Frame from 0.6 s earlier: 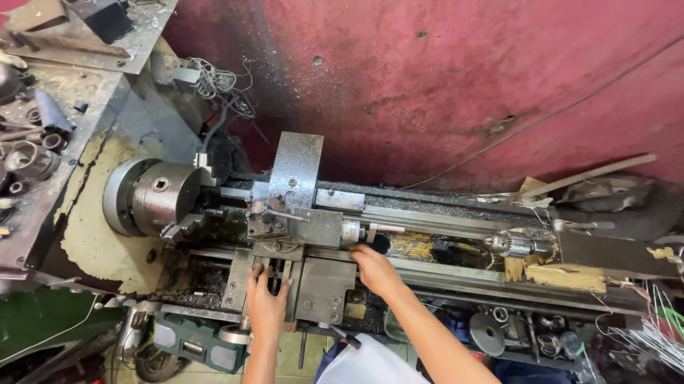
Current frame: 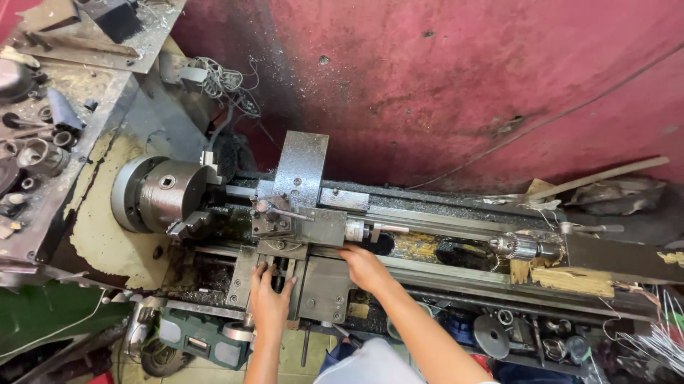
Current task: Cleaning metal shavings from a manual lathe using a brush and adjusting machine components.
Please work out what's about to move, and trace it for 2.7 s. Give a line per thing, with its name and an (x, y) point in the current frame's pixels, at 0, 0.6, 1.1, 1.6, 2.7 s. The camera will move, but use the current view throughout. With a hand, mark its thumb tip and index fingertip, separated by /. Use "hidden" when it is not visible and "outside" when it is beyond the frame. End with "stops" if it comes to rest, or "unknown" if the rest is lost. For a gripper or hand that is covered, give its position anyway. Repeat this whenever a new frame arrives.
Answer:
small red-handled brush: hidden (419, 248) (417, 244) (450, 254) hidden
right hand: (354, 264)/(336, 251) (416, 247)/(417, 243) (414, 245)/(418, 240) (451, 255)/(453, 251) (489, 269)/(492, 262)

